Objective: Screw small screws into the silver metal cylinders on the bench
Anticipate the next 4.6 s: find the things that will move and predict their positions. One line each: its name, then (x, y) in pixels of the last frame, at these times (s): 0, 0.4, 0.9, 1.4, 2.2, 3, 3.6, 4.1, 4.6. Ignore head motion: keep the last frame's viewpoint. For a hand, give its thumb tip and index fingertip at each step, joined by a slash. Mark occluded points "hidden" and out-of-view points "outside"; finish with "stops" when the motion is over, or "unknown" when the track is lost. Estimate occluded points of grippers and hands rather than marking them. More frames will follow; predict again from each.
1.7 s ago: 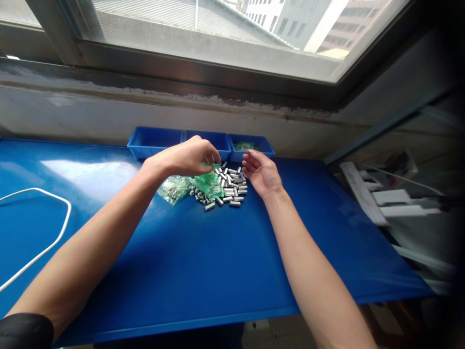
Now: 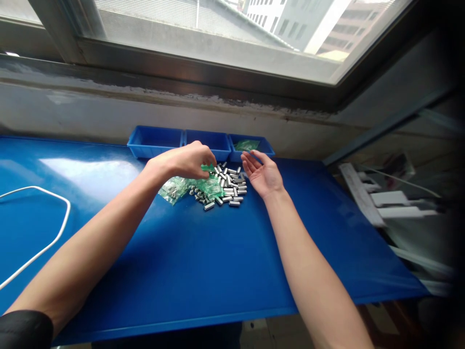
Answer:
small green plastic parts bag: (207, 173) (207, 173) (227, 162) (230, 160) (245, 144) (245, 144) hidden hidden hidden
small green plastic parts bag: hidden hidden hidden (194, 175) (202, 174) (230, 166) (249, 144) stops
left hand: (206, 173)/(217, 168) (209, 164)/(219, 162) (230, 157)/(232, 149) (224, 160)/(222, 154) (206, 162)/(218, 157) (233, 161)/(232, 151) (223, 164)/(222, 162) (182, 191)/(210, 169) (190, 178)/(209, 165)
right hand: (253, 151)/(254, 151) (253, 151)/(252, 151) (239, 157)/(234, 161) (238, 159)/(239, 159) (252, 152)/(248, 153) (240, 160)/(238, 163) (258, 150)/(262, 152) (221, 176)/(224, 165) (215, 185)/(213, 177)

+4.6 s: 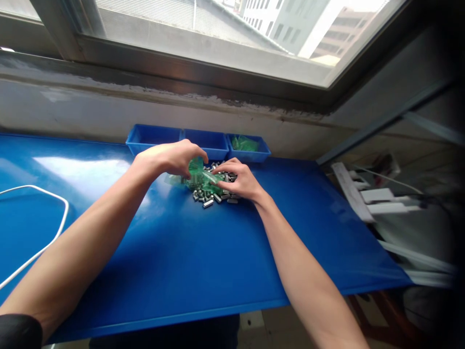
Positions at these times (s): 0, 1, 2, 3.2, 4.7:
small green plastic parts bag: (196, 170) (222, 165) (244, 144) hidden hidden
small green plastic parts bag: hidden (212, 179) (219, 177) (247, 142) (250, 143)
small green plastic parts bag: hidden hidden hidden (211, 177) (229, 159)
left hand: (189, 176)/(208, 163) (234, 152)/(227, 148) (225, 176)/(227, 176) (220, 182)/(221, 169) (233, 149)/(228, 145)
right hand: (214, 183)/(212, 175) (236, 160)/(231, 162) (256, 146)/(252, 150) (251, 149)/(258, 147) (238, 159)/(236, 158)

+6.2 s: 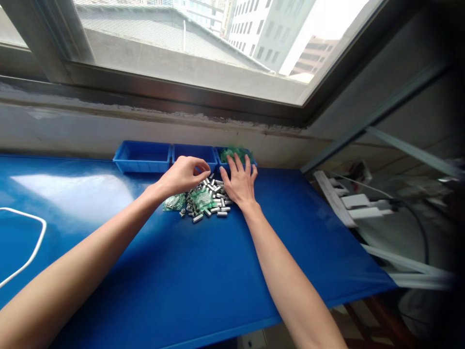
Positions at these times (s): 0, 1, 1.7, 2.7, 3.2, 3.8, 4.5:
small green plastic parts bag: (180, 198) (179, 186) (206, 167) (242, 154) (233, 156) stops
small green plastic parts bag: (172, 204) (172, 204) (172, 204) (172, 204) (172, 204) (170, 196) (212, 175)
left hand: (210, 173)/(211, 174) (185, 186)/(194, 175) (211, 168)/(210, 159) (208, 180)/(208, 176) (206, 179)/(205, 177) (175, 200)/(188, 182) (218, 169)/(210, 163)
right hand: (222, 168)/(227, 156) (215, 176)/(213, 173) (215, 172)/(213, 168) (250, 152)/(252, 152) (243, 158)/(245, 153) (200, 181)/(199, 180) (221, 173)/(221, 170)

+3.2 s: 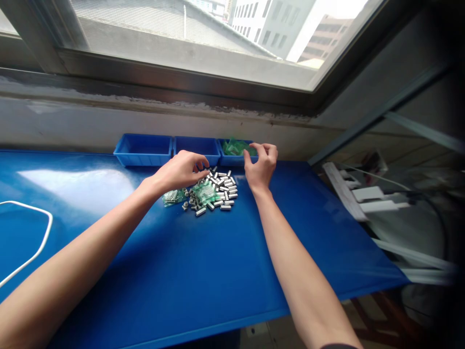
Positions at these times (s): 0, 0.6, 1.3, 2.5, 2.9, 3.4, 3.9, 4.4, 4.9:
small green plastic parts bag: (174, 197) (173, 190) (215, 167) (235, 147) (235, 147) (235, 147) (235, 147) hidden hidden
small green plastic parts bag: (205, 194) (205, 194) (205, 194) (205, 194) (208, 192) (211, 174) (213, 169) (235, 150) (238, 146)
left hand: (209, 172)/(208, 170) (178, 193)/(190, 176) (221, 161)/(213, 155) (217, 182)/(214, 179) (211, 205)/(214, 186) (210, 174)/(205, 179) (219, 159)/(210, 167) (216, 156)/(213, 158) (217, 165)/(213, 168)
right hand: (248, 150)/(250, 145) (203, 174)/(202, 174) (224, 166)/(224, 162) (244, 159)/(239, 153) (239, 160)/(236, 154) (222, 164)/(219, 166) (220, 167)/(220, 167) (237, 153)/(240, 151) (251, 148)/(251, 137)

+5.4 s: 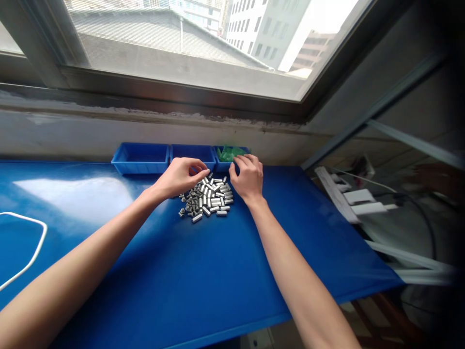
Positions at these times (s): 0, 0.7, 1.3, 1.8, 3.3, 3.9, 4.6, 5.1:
small metal screw: hidden hidden hidden hidden hidden (166, 186) (168, 174) (169, 165)
left hand: (211, 172)/(209, 173) (186, 180)/(191, 175) (183, 190)/(188, 180) (177, 181)/(184, 172) (164, 184)/(173, 178) (164, 190)/(174, 182) (169, 180)/(171, 171) (170, 168)/(167, 163)
right hand: (233, 163)/(231, 157) (210, 176)/(211, 172) (193, 184)/(193, 178) (190, 183)/(187, 178) (194, 186)/(191, 177) (192, 189)/(189, 178) (210, 172)/(198, 181) (202, 174)/(194, 184)

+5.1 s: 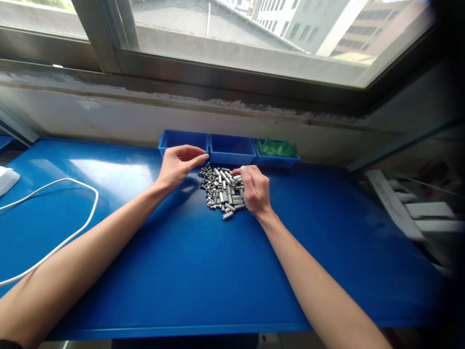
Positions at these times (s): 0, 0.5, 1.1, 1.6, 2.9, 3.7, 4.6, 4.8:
small metal screw: (207, 155) (202, 156) (192, 145) stops
small metal screw: hidden hidden hidden hidden (199, 175) (208, 168) hidden hidden
left hand: (210, 158)/(204, 154) (201, 160)/(206, 157) (199, 174)/(202, 173) (210, 175)/(210, 172) (197, 180)/(202, 179) (209, 169)/(207, 168) (201, 176)/(218, 170) (202, 175)/(213, 169)

